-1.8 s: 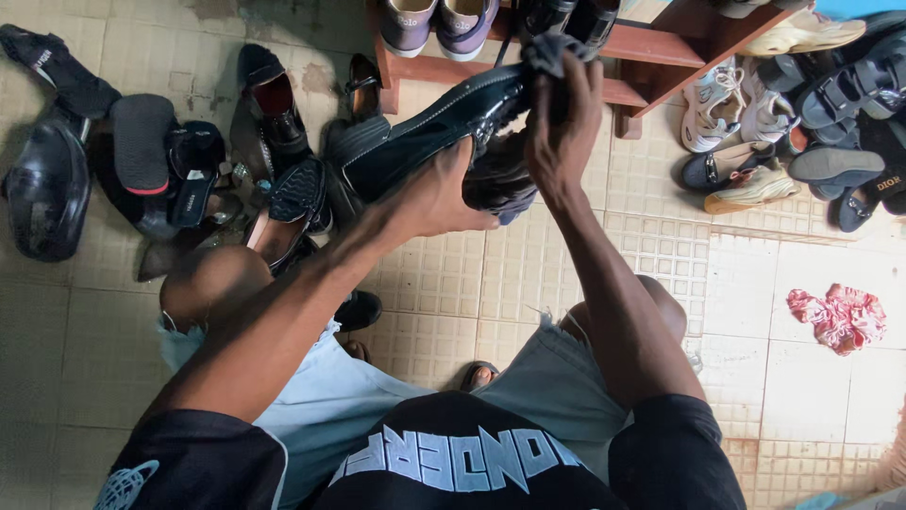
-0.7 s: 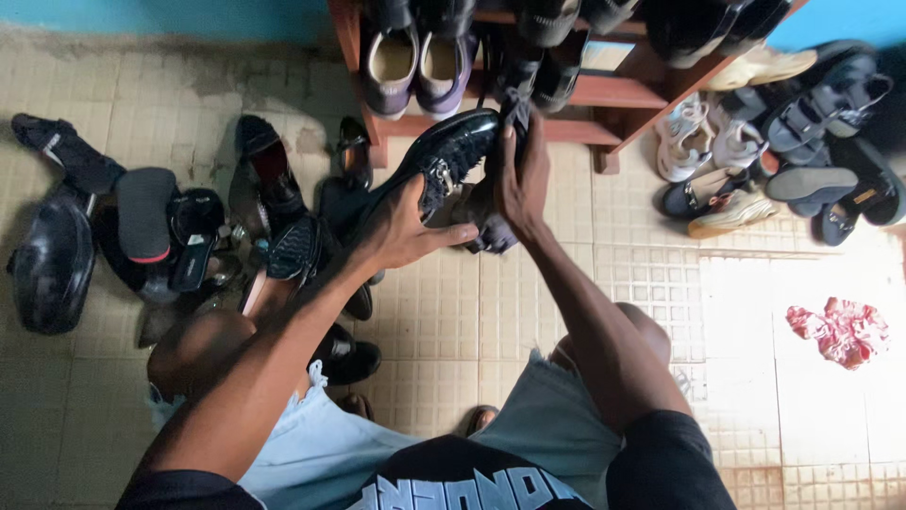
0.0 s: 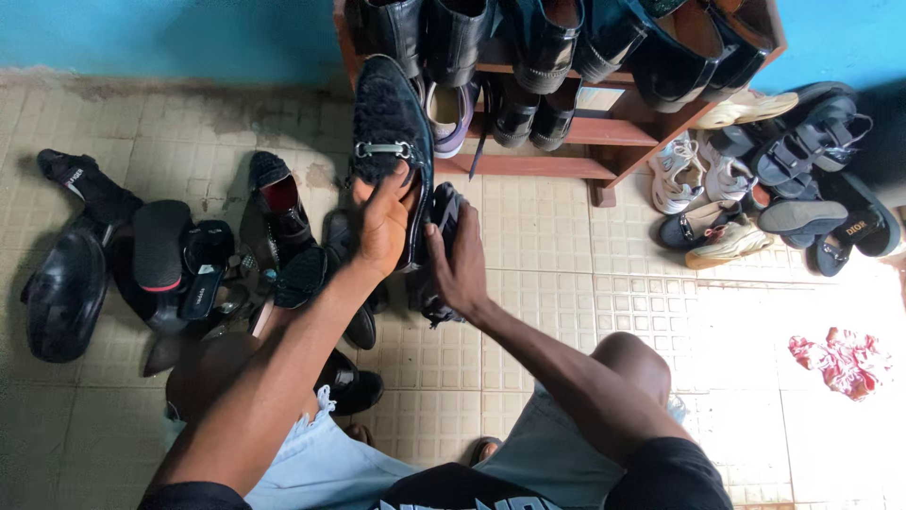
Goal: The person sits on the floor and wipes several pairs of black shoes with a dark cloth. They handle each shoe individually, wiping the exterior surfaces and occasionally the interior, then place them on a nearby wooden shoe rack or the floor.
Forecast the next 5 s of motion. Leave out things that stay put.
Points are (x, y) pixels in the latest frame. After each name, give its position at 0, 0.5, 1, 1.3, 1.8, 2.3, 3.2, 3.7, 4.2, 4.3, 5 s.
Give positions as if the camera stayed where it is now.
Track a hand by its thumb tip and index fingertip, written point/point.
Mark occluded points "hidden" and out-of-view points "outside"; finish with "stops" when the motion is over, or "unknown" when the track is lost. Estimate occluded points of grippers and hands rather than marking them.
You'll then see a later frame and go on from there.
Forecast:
black patent loafer with metal buckle: (389, 149) (373, 139) (423, 165) (472, 202) (458, 235) (418, 209) (427, 189) (464, 183) (486, 159) (486, 149) (470, 112)
dark cloth: (436, 262) (430, 275) (403, 310) (429, 317) (492, 215) (481, 260) (485, 309) stops
left hand: (399, 176)/(385, 159) (375, 167)/(370, 148) (392, 171)/(412, 155) (438, 194)/(465, 199) (461, 210)/(455, 234) (414, 183)/(424, 178) (418, 176)/(418, 162) (443, 167)/(451, 168) (455, 181)/(456, 185) stops
right hand: (430, 228)/(451, 201) (444, 237)/(446, 231) (450, 234)/(426, 237) (471, 211)/(452, 225) (518, 170)/(500, 178) (454, 242)/(457, 220) (437, 267)/(445, 245) (489, 219)/(479, 217) (523, 167)/(498, 181) (531, 147)/(504, 160) (510, 87)/(487, 103)

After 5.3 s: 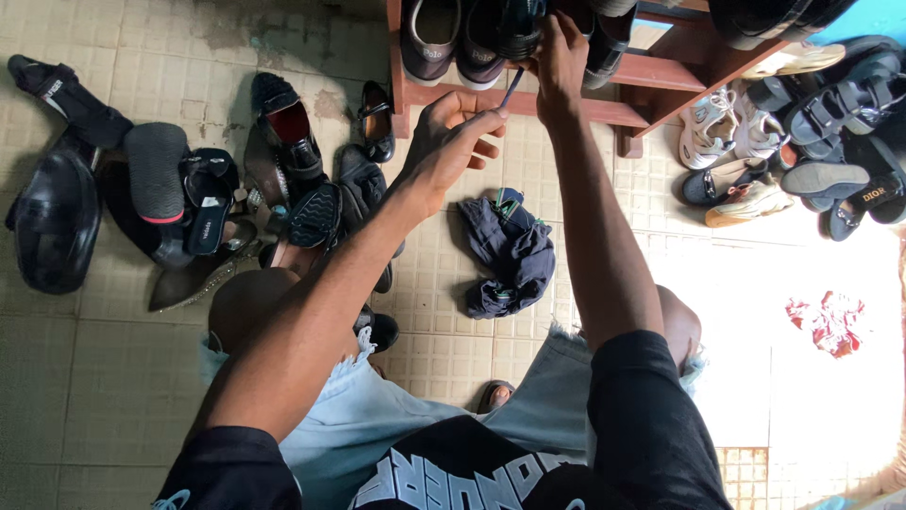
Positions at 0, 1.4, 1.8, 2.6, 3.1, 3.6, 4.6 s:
black patent loafer with metal buckle: (518, 25) (495, 13) (495, 13) hidden hidden hidden hidden
black patent loafer with metal buckle: (287, 130) hidden (307, 99) (328, 157) (343, 135) (443, 166) (572, 246)
dark cloth: (507, 254) (507, 254) (507, 254) (507, 254) (507, 254) (509, 265) (660, 325)
left hand: (502, 112)/(494, 117) (238, 21)/(260, 28) (293, 26)/(308, 43) (349, 124)/(357, 107) (314, 128)/(329, 96) (420, 173)/(408, 155) (513, 218)/(533, 215)
right hand: (545, 18)/(533, 17) (281, 162)/(273, 142) (323, 143)/(318, 106) (400, 246)/(394, 204) (491, 271)/(517, 226) (512, 229)/(535, 231) (731, 320)/(701, 280)

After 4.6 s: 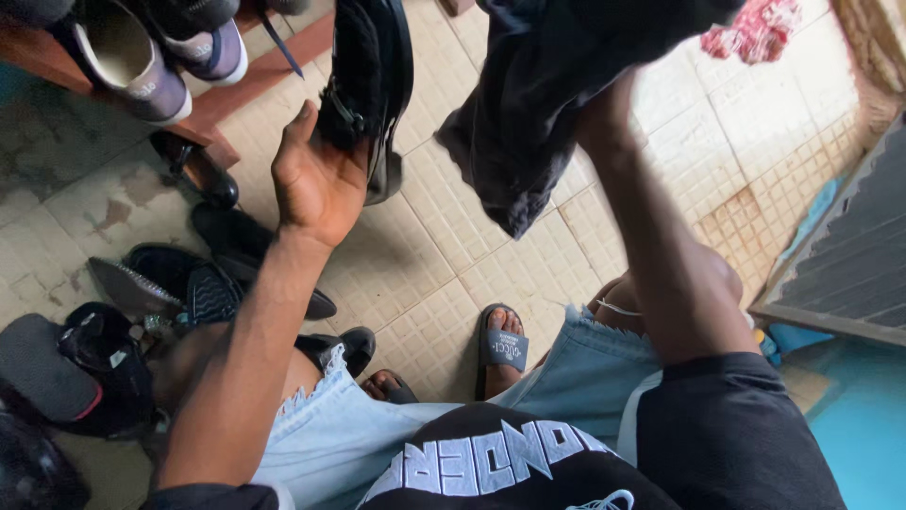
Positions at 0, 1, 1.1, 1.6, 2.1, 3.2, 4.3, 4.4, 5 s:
black patent loafer with metal buckle: (368, 88) (173, 141) (178, 148) (192, 111) (101, 48) (171, 166) (162, 138) (169, 126) (169, 93)
dark cloth: (545, 99) (282, 143) (288, 152) (189, 188) (189, 174) (226, 188) (244, 206) (248, 212) (234, 219)
left hand: (306, 105)/(336, 84) (248, 137)/(153, 127) (232, 138)/(156, 141) (232, 113)/(232, 103) outside/(18, 20) (350, 207)/(251, 79) (282, 184)/(234, 54) (227, 147)/(232, 68) (32, 107)/(174, 35)
right hand: (633, 32)/(582, 12) (295, 124)/(268, 87) (296, 121)/(279, 102) (247, 120)/(232, 6) outside/(285, 13) (259, 32)/(241, 8) (267, 46)/(243, 32) (258, 96)/(237, 70) (219, 151)/(205, 133)

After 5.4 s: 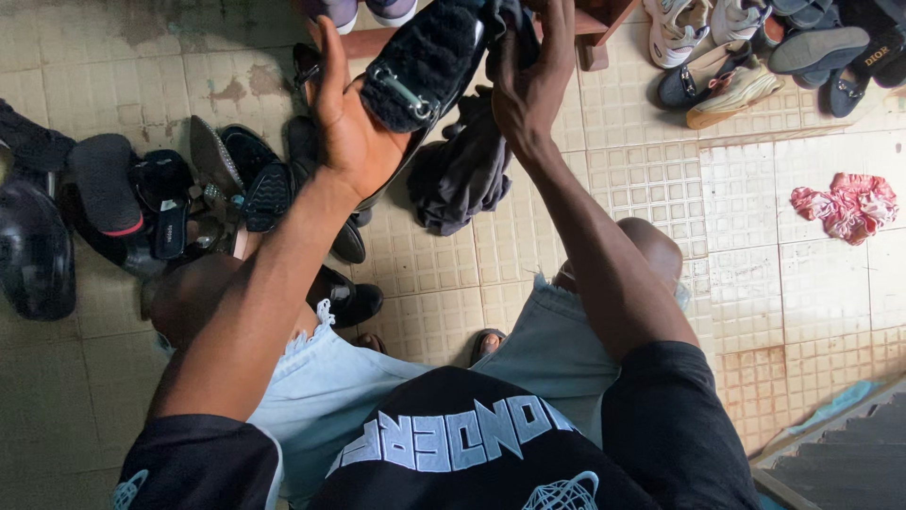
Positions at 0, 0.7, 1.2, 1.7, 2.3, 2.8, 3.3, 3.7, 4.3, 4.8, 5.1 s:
black patent loafer with metal buckle: (418, 78) (408, 88) (303, 61) (304, 67) (379, 112) (356, 154) (365, 145) (377, 162) (392, 183) (404, 220) (387, 184)
dark cloth: (464, 163) (453, 162) (403, 202) (411, 180) (442, 175) (434, 185) (431, 187) (402, 173) (417, 171) (419, 187) (439, 188)
left hand: (319, 46)/(400, 21) (304, 43)/(402, 32) (158, 42)/outside (169, 50)/outside (427, 118)/(381, 97) (442, 211)/(437, 158) (428, 209)/(438, 168) (409, 268)/(414, 221) (427, 282)/(413, 249) (435, 307)/(423, 272) (437, 266)/(412, 228)
right hand: (509, 29)/outside (479, 27)/outside (369, 190)/(357, 171) (356, 148)/(345, 116) (464, 41)/(473, 30) (390, 114)/(394, 99) (394, 120)/(393, 108) (361, 155)/(356, 139) (380, 131)/(374, 120) (394, 208)/(374, 199) (411, 133)/(415, 131)

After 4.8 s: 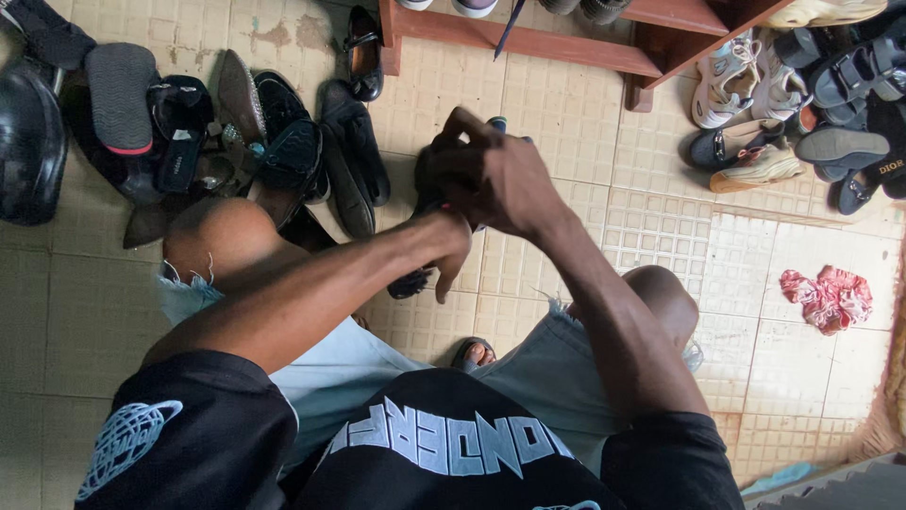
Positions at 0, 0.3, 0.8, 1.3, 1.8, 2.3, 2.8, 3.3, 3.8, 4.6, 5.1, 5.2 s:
black patent loafer with metal buckle: (432, 205) (433, 165) (418, 60) (441, 42) (437, 45) outside outside outside outside stops
left hand: (439, 299)/(432, 262) (456, 260)/(439, 215) (479, 53)/(466, 38) outside outside outside outside outside outside outside outside (373, 8)/outside
right hand: (449, 190)/(433, 175) (483, 122)/(486, 121) (490, 161)/(500, 148) (438, 133)/(443, 109) (464, 91)/(449, 99) outside outside outside outside outside (458, 26)/(456, 32) (467, 32)/(468, 36)

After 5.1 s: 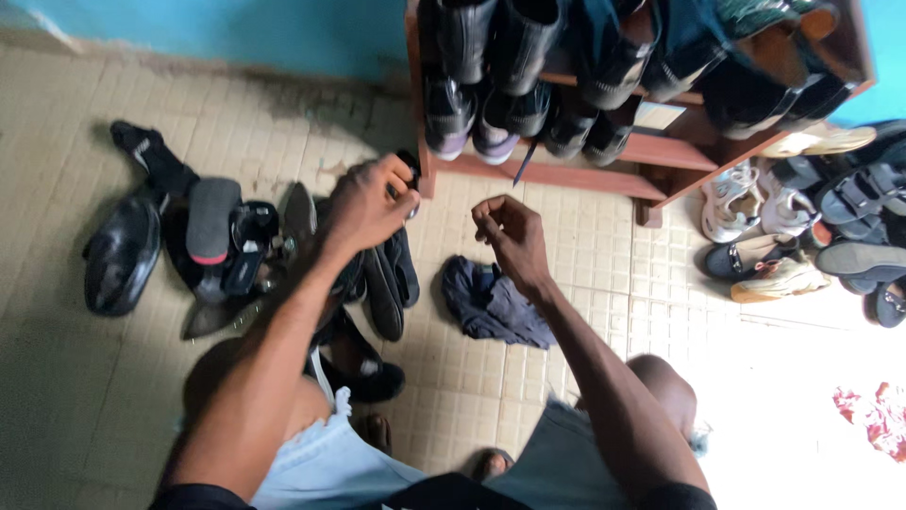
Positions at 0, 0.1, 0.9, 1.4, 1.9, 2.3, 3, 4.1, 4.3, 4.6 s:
dark cloth: (493, 302) (493, 302) (493, 302) (493, 302) (493, 302) (493, 302) (493, 302) (493, 302) (558, 296) (561, 285)
black flat shoe with tan insole: (382, 290) (382, 290) (382, 290) (418, 277) (467, 260) (490, 288) (504, 276) stops
black quilted loafer: (340, 280) (340, 280) (340, 280) (340, 280) (340, 280) (340, 280) (374, 295) (517, 135) (557, 118) (596, 119)
left hand: (417, 193)/(405, 178) (415, 206)/(403, 191) (433, 289)/(403, 292) (444, 310)/(406, 302) (441, 295)/(454, 289) (454, 307)/(458, 304) (383, 290)/(362, 293) (455, 136)/(500, 98) (483, 93)/(552, 68) (569, 103)/(609, 91)
right hand: (477, 213)/(476, 216) (485, 217)/(485, 218) (471, 244)/(468, 235) (467, 277)/(459, 265) (483, 246)/(479, 208) (488, 247)/(480, 237) (475, 265)/(479, 256) (515, 351)/(507, 328) (521, 341)/(519, 300) (563, 290)/(579, 258)

